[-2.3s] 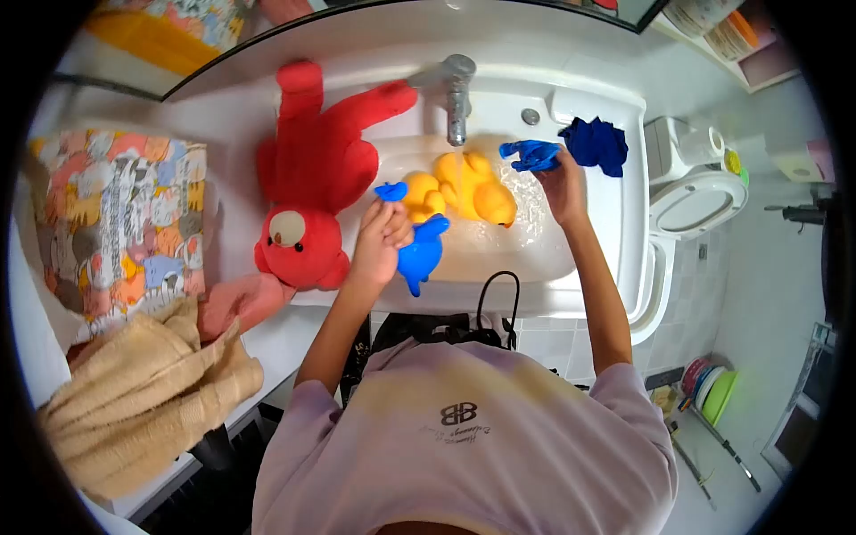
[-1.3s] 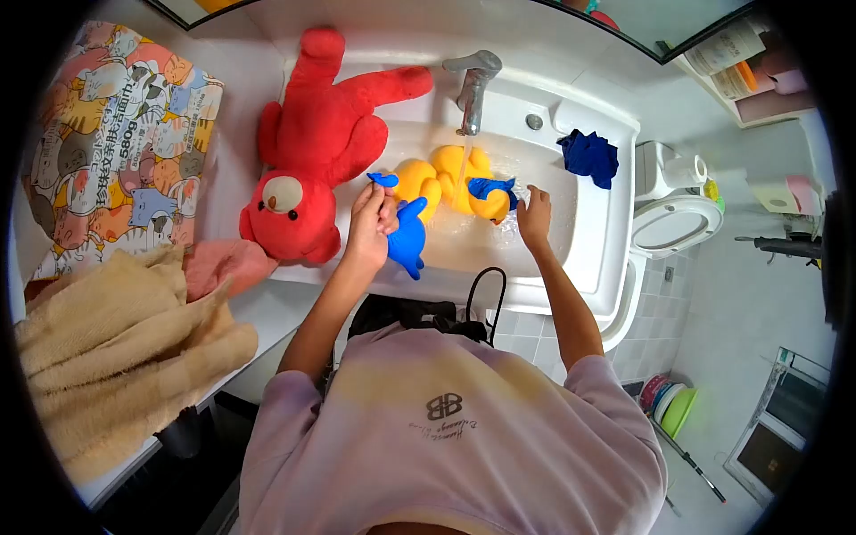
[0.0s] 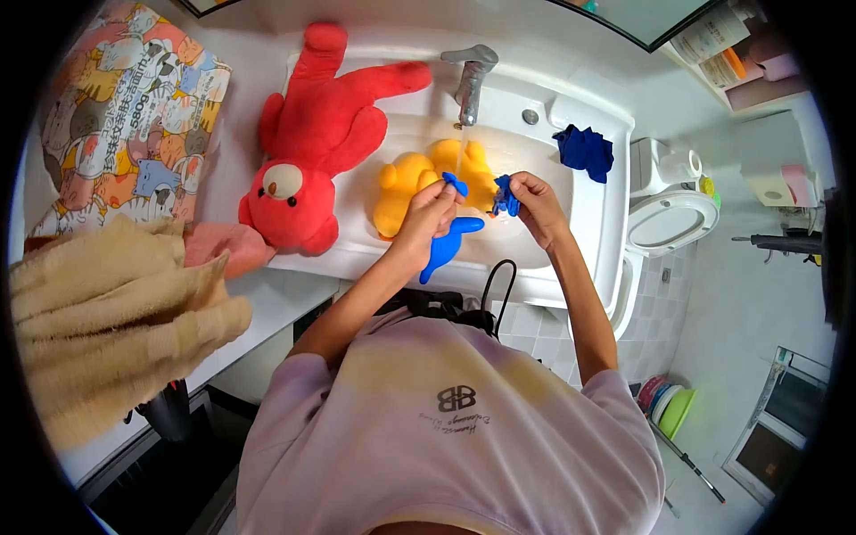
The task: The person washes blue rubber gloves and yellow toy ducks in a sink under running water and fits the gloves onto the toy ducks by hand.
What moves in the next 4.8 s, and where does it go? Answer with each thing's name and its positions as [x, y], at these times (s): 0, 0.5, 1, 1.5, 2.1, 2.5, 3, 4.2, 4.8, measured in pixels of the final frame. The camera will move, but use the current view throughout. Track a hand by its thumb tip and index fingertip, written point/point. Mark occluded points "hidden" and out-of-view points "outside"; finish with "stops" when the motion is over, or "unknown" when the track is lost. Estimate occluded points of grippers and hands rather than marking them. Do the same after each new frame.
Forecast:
blue rubber glove: [444, 245] [451, 256] [445, 272] [438, 264] [433, 254] [438, 247] [452, 235] [426, 233] [421, 218]
blue rubber glove: [504, 195] [487, 196] [473, 200] [455, 202] [466, 187] [467, 192] [469, 191] [424, 169] [421, 158]
left hand: [451, 185]/[459, 198] [463, 197]/[471, 213] [463, 212]/[474, 224] [450, 206]/[461, 216] [453, 202]/[459, 210] [455, 192]/[467, 197] [459, 195]/[464, 195] [429, 163]/[426, 167] [433, 147]/[438, 157]
right hand: [513, 183]/[505, 185] [509, 183]/[497, 180] [478, 191]/[470, 185] [463, 203]/[456, 193] [472, 167]/[476, 171] [462, 169]/[468, 173] [468, 162]/[467, 171] [426, 199]/[437, 194] [395, 224]/[419, 223]

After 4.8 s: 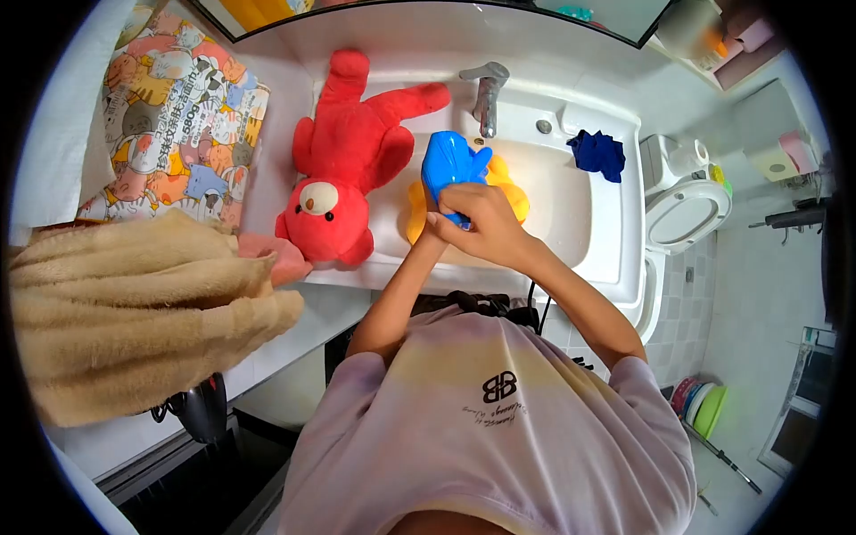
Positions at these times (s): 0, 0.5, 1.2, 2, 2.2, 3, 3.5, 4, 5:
blue rubber glove: [456, 218] [503, 210] [472, 213] [481, 230] [481, 229] [483, 227] [515, 214] [558, 179] [508, 194]
blue rubber glove: [452, 163] [450, 184] [462, 172] [478, 189] [482, 188] [482, 192] [506, 181] [579, 128] [516, 147]
left hand: [462, 153]/[467, 163] [455, 163]/[467, 158] [478, 167]/[490, 156] [495, 185]/[500, 177] [497, 175]/[502, 174] [508, 179]/[514, 179] [492, 209]/[498, 188] [533, 195]/[499, 144] [518, 205]/[494, 157]
right hand: [436, 218]/[457, 217] [454, 244]/[442, 232] [518, 183]/[518, 158] [512, 212]/[522, 203] [513, 201]/[526, 184] [492, 198]/[498, 179] [533, 175]/[528, 166] [605, 131]/[599, 119] [536, 148]/[530, 140]

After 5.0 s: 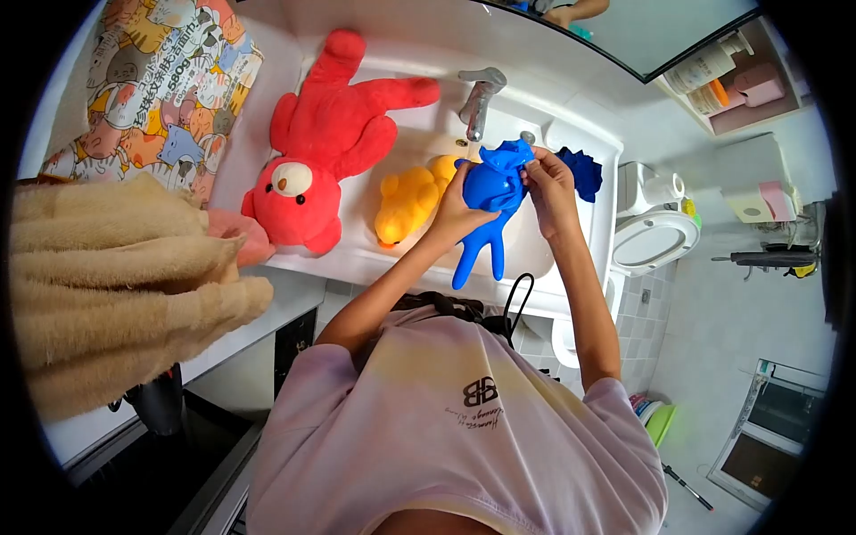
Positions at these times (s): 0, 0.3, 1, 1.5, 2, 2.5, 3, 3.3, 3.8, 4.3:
blue rubber glove: [488, 201] [483, 205] [502, 205] [468, 220] [455, 247] [449, 224] stops
blue rubber glove: [507, 156] [496, 166] [503, 172] [465, 198] [458, 224] [465, 226] [464, 225] [464, 226] [463, 229] [462, 234]
left hand: [500, 213]/[482, 163] [490, 219]/[478, 168] [487, 188]/[491, 170] [458, 205]/[447, 197] [454, 227]/[453, 221] [452, 223]/[449, 228] [444, 234]/[441, 234] stops
right hand: [527, 161]/[522, 152] [514, 165]/[509, 161] [525, 173]/[521, 167] [479, 201]/[478, 195] [466, 229]/[465, 221] [474, 222]/[476, 216] [474, 234]/[473, 224] [472, 233]/[475, 222] [471, 236]/[475, 227] [482, 223]/[481, 218]

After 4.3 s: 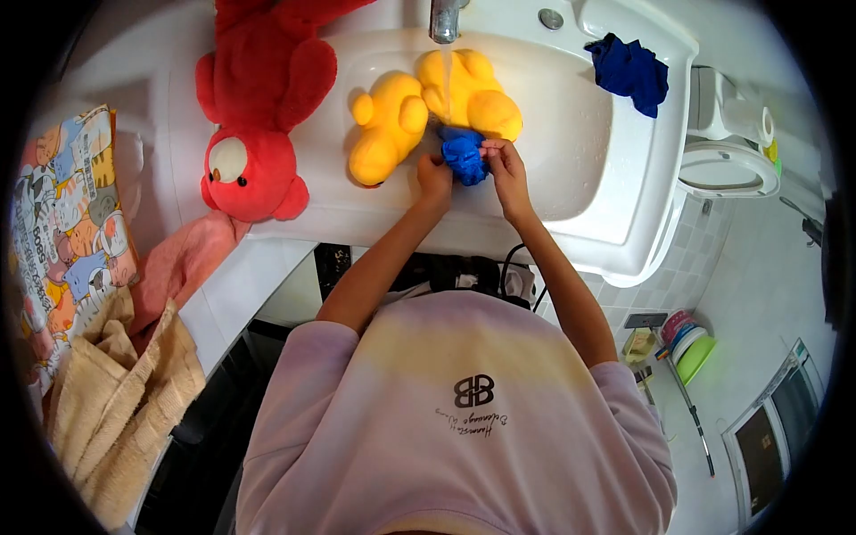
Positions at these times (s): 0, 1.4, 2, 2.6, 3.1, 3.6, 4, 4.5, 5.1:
blue rubber glove: [465, 160] [463, 168] [466, 170] [466, 173] [461, 170] [463, 168] [465, 171] [470, 167] [472, 195]
left hand: [448, 156]/[444, 159] [451, 160]/[444, 160] [447, 159]/[443, 159] [449, 159]/[443, 160] [451, 162]/[442, 160] [438, 162]/[434, 158] [449, 165]/[448, 156] [440, 153]/[436, 148] [439, 180]/[443, 183]
right hand: [487, 151]/[486, 142] [480, 163]/[481, 156] [494, 157]/[482, 157] [468, 166]/[477, 162] [474, 164]/[479, 161] [484, 167]/[484, 157] [483, 174]/[486, 164] [490, 165]/[488, 162] [502, 204]/[502, 194]

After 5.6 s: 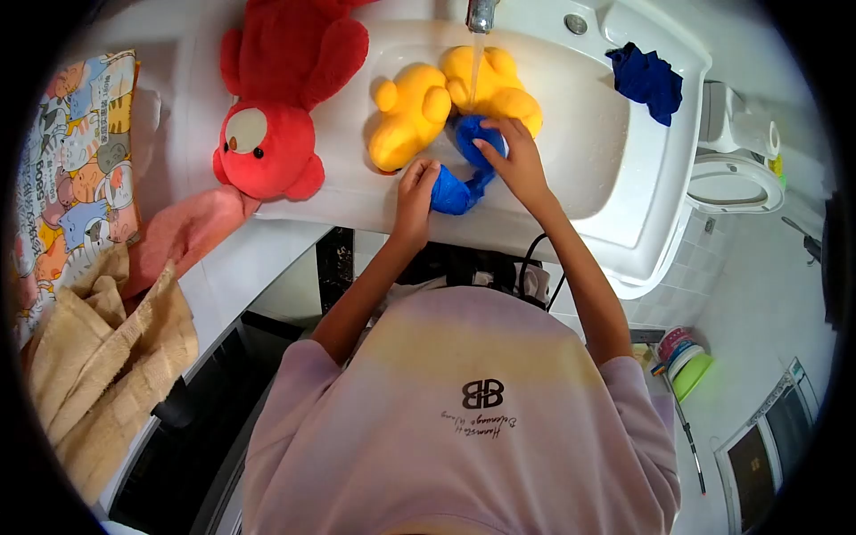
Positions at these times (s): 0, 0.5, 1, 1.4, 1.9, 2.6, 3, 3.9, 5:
blue rubber glove: [477, 139] [448, 133] [475, 148] [490, 149] [495, 147] [494, 144] [489, 145] [481, 146] [491, 138]
blue rubber glove: [453, 193] [432, 195] [425, 204] [442, 194] [444, 197] [444, 196] [444, 196] [442, 188] [436, 194]
left hand: [437, 163]/[441, 168] [414, 176]/[418, 184] [400, 192]/[405, 201] [432, 171]/[434, 180] [434, 177]/[435, 187] [434, 178]/[435, 186] [433, 178]/[436, 187] [433, 163]/[435, 169] [419, 173]/[424, 177]
right hand: [483, 144]/[488, 125] [455, 150]/[443, 123] [499, 170]/[497, 164] [516, 169]/[513, 148] [513, 160]/[524, 127] [514, 130]/[511, 123] [511, 133]/[512, 121] [487, 128]/[485, 113] [512, 123]/[504, 111]

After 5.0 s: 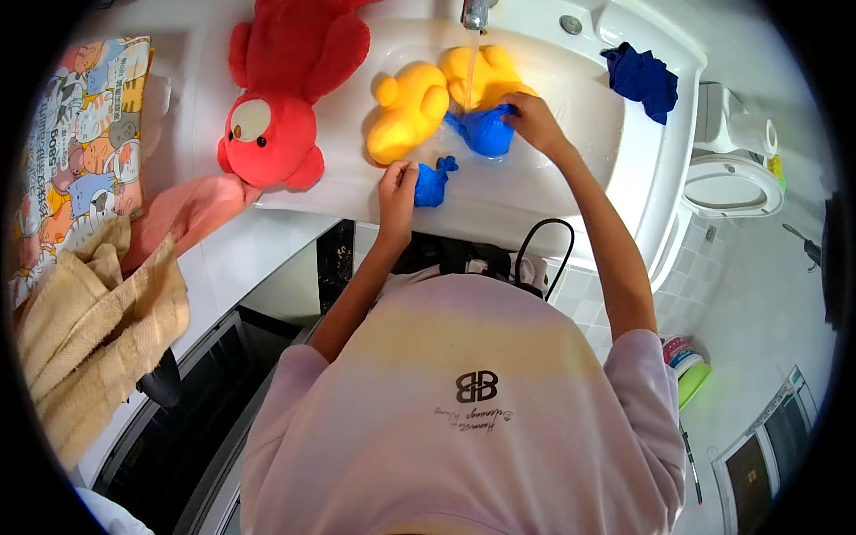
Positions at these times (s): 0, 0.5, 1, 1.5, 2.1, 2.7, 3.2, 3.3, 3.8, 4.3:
blue rubber glove: [431, 185] [431, 185] [436, 181] [438, 183] [438, 183] [449, 169] [464, 165] [476, 178] [496, 242] [490, 166]
left hand: [414, 164]/[419, 168] [414, 166]/[419, 171] [423, 161]/[427, 167] [426, 162]/[430, 167] [426, 161]/[431, 166] [439, 155]/[440, 160] [440, 138]/[441, 132] [454, 164]/[450, 146] [487, 253]/[480, 244] [469, 128]/[476, 138]
right hand: [507, 119]/[499, 107] [504, 126]/[500, 115] [512, 134]/[511, 123] [502, 126]/[500, 113] [504, 134]/[500, 114] [474, 160]/[471, 134] [483, 183]/[490, 174] [500, 199]/[503, 186] [529, 235]/[532, 226] [509, 150]/[516, 164]

